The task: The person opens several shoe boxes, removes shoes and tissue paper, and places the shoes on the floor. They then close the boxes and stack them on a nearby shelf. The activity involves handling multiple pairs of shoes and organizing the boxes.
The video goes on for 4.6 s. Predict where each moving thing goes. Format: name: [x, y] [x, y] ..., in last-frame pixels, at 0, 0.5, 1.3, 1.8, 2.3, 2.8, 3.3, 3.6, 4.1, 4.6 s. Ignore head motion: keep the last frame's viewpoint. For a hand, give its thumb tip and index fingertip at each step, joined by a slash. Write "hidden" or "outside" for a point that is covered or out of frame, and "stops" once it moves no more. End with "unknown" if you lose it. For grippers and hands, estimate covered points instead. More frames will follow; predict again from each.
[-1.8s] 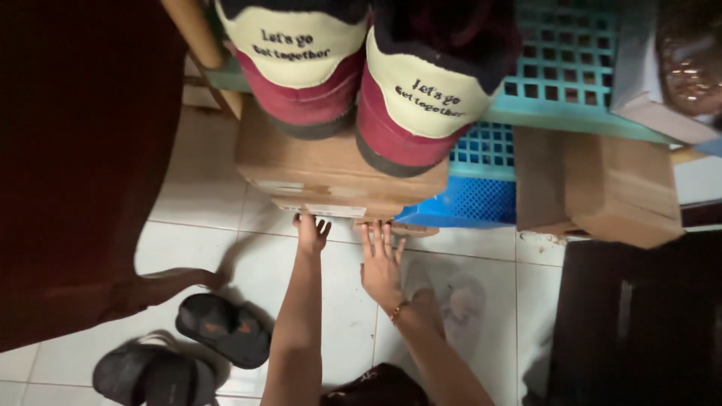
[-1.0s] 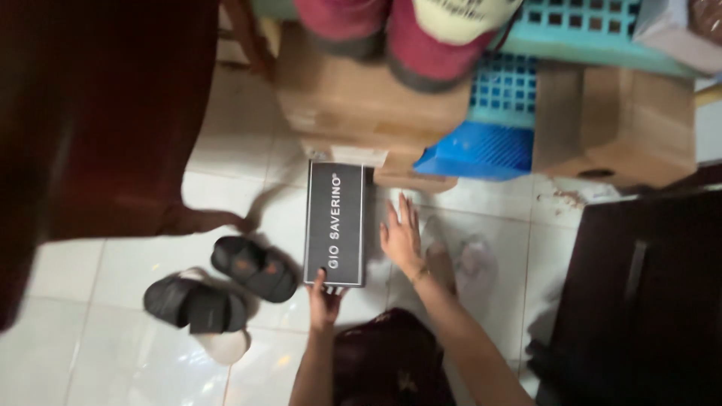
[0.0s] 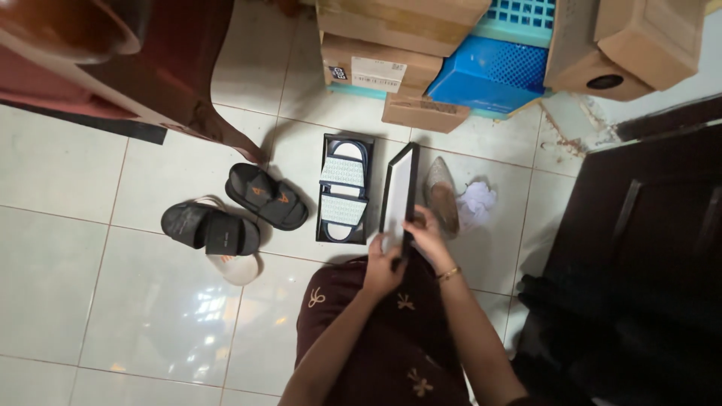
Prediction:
black shoe box base: [345, 189] [345, 189] [345, 189] [345, 189] [345, 189] [345, 189] [322, 188] [299, 188] stops
white and navy slippers: [344, 189] [344, 191] [266, 222] [271, 220] [257, 231] stops
silver high-heeled shoe: [441, 196] [441, 196] [446, 198] [358, 190] [368, 186] [366, 201] [366, 200] [370, 195] [372, 193] [384, 201]
left hand: [404, 262]/[403, 249] [350, 228]/[320, 228] [285, 262]/[277, 252] [285, 255]/[280, 244] [320, 233]/[314, 226] [352, 230]/[326, 218] [340, 222]/[315, 211] [330, 214]/[316, 206] [313, 226]/[311, 228] [329, 224]/[319, 218]
right hand: [412, 220]/[412, 207] [417, 226]/[423, 222] [432, 229]/[441, 235] [372, 227]/[371, 220] [374, 227]/[380, 215] [380, 222]/[381, 220] [376, 211]/[384, 212] [384, 201]/[388, 206] [392, 194]/[387, 202] [400, 220]/[401, 222]

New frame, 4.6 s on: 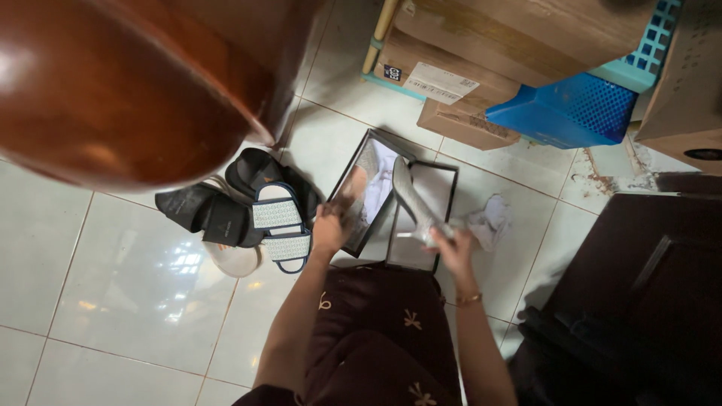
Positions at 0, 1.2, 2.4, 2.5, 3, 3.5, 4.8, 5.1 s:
silver high-heeled shoe: [354, 186] [295, 225] [324, 225] [327, 224] [337, 220] [306, 232] [355, 179] [361, 170]
white tissue paper: [379, 183] [383, 171] hidden hidden [376, 168] [366, 182] [376, 165] [376, 165]
left hand: [352, 221]/[342, 212] [280, 256]/[281, 258] [298, 256]/[298, 259] [303, 257]/[302, 260] [324, 248]/[320, 247] [299, 265]/[295, 268] [338, 196]/[337, 202] [347, 208]/[344, 197]
right hand: [435, 231]/[434, 231] [404, 185]/[405, 175] [375, 168]/[382, 147] [383, 167]/[395, 143] [392, 188]/[400, 179] [375, 202]/[370, 198] [357, 258]/[356, 242] [364, 223]/[362, 210]

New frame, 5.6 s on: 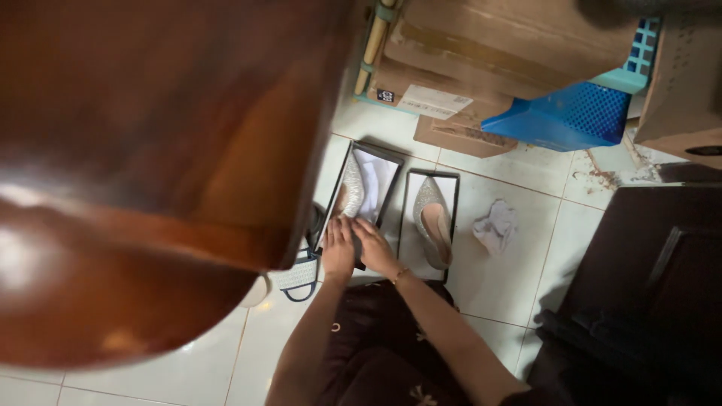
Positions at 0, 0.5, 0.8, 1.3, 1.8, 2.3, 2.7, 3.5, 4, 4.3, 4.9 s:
black shoe box base: [361, 203] [364, 203] [359, 208] [369, 261] hidden hidden hidden [364, 205] [350, 206] [362, 233] hidden
black Gio Saverino box lid: [428, 224] [428, 224] [428, 224] [428, 224] [428, 224] hidden hidden [428, 223] [370, 213] [367, 230] hidden
silver high-heeled shoe: [432, 222] [435, 211] [428, 209] [381, 246] hidden hidden hidden [377, 205] hidden hidden hidden
left hand: [347, 236]/[343, 214] [350, 226]/[333, 192] [362, 235]/[353, 207] [343, 242]/[338, 221] [327, 267]/[312, 251] [339, 249]/[321, 230] [349, 236]/[327, 215] [353, 223]/[326, 208] [348, 215]/[340, 212] [345, 219]/[331, 215] [350, 207]/[337, 203]
right hand: [364, 242]/[352, 221] [425, 244]/[452, 222] [422, 233]/[432, 218] [382, 226]/[391, 210] [414, 191]/[419, 177] [393, 203]/[398, 190] [392, 208]/[393, 195] [441, 248]/[449, 248] [345, 256]/[351, 246] [386, 230]/[403, 215] [390, 237]/[389, 226]

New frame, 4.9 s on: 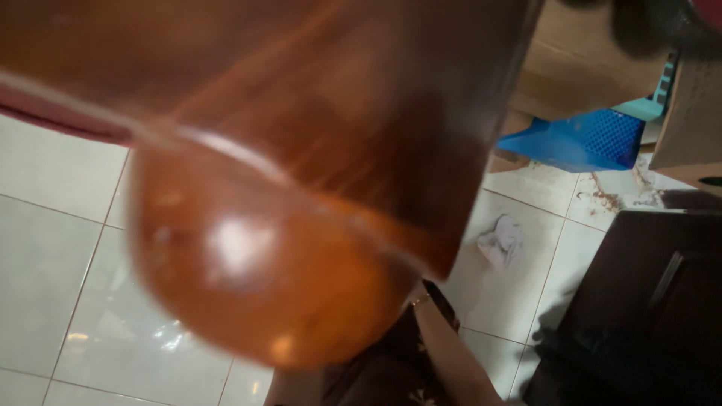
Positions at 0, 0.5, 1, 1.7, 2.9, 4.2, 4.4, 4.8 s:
black shoe box base: hidden hidden [366, 226] [402, 189] [423, 149] [422, 165] stops
black Gio Saverino box lid: hidden hidden [381, 229] [475, 221] hidden hidden hidden hidden
brown shoe box with hinged lid: [693, 124] [693, 124] [693, 124] [693, 124] [693, 124] [566, 221] [541, 238] [476, 274]
left hand: [351, 222]/[337, 217] [347, 223]/[335, 219] [342, 233]/[336, 229] [362, 204]/[357, 186] [409, 150]/[416, 145] [510, 319]/[501, 273] [490, 378]/[483, 314] outside/[412, 362]
right hand: [388, 254]/[387, 243] [397, 260]/[393, 239] [390, 251]/[387, 248] [415, 231]/[407, 224] [649, 230]/outside [702, 393]/[701, 380] outside outside

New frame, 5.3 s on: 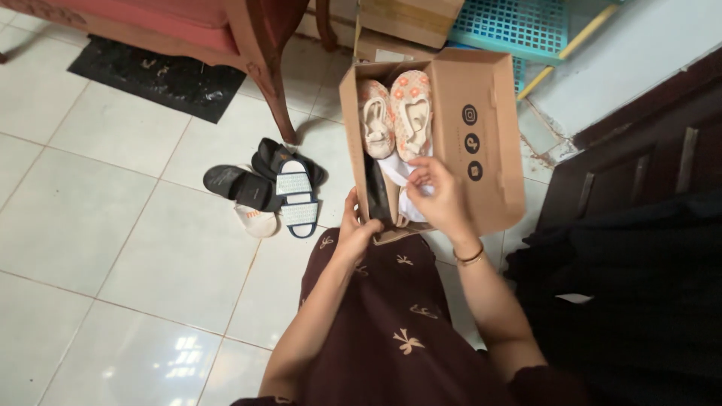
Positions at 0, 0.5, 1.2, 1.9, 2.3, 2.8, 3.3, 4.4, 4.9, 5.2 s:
brown shoe box with hinged lid: [412, 149] [425, 147] [418, 150] [415, 156] [436, 150] [439, 154] [450, 162] [484, 47] [489, 28] [486, 26]
white tissue paper sheet: [408, 186] [425, 173] [409, 193] [410, 202] [410, 202] hidden hidden hidden hidden hidden
left hand: [378, 225]/[359, 187] [378, 225]/[371, 185] [380, 232]/[370, 190] [373, 237]/[360, 193] [383, 227]/[377, 182] [416, 223]/[388, 179] [426, 215]/[399, 181] [448, 42]/[450, 59] [409, 17]/[396, 42] [414, 7]/[411, 28]
right hand: [406, 182]/[409, 165] [442, 167]/[444, 161] [403, 221]/[398, 207] [550, 159]/[557, 151] [523, 191]/[514, 184] [456, 204]/[452, 175] [457, 207]/[459, 175] [486, 74]/[510, 62] [491, 45]/[525, 25] [492, 36]/[519, 16]

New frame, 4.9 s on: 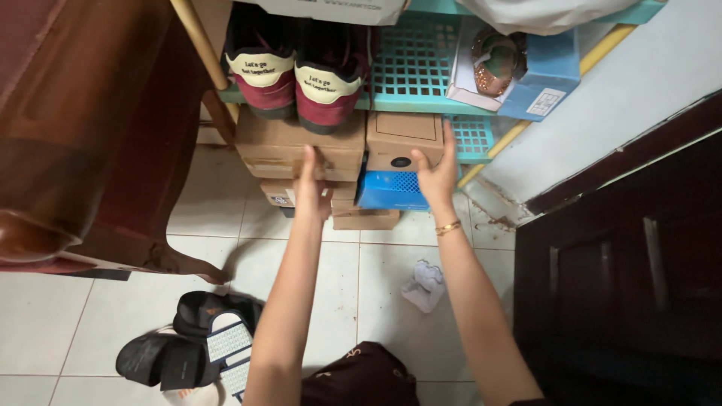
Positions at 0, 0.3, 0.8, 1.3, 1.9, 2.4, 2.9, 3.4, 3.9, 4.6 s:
brown shoe box with hinged lid: [404, 142] [401, 136] [414, 119] stops
large brown cardboard carton: [300, 147] [302, 150] [309, 171] [287, 327] [287, 349] [312, 354] [318, 352] [319, 345] [312, 352] [341, 373]
dark green shoe box: hidden hidden hidden hidden [272, 291] [307, 314] [323, 319] [323, 319] [321, 315] [308, 378]
left hand: [308, 152]/[308, 160] [310, 141]/[319, 145] [318, 215]/[311, 209] [270, 401]/[281, 365] [240, 314]/[232, 293] [293, 356]/[291, 346] [318, 379]/[305, 376] [314, 360]/[302, 353] [317, 366]/[264, 352] outside/[285, 319]
right hand: [412, 154]/[444, 126] [411, 139]/[434, 115] [394, 186]/[397, 174] [376, 240]/[383, 207] [318, 352]/[319, 306] [368, 354]/[346, 320] [387, 349]/[367, 310] [386, 314]/[384, 306] [343, 349]/[338, 321] [341, 405]/[354, 395]

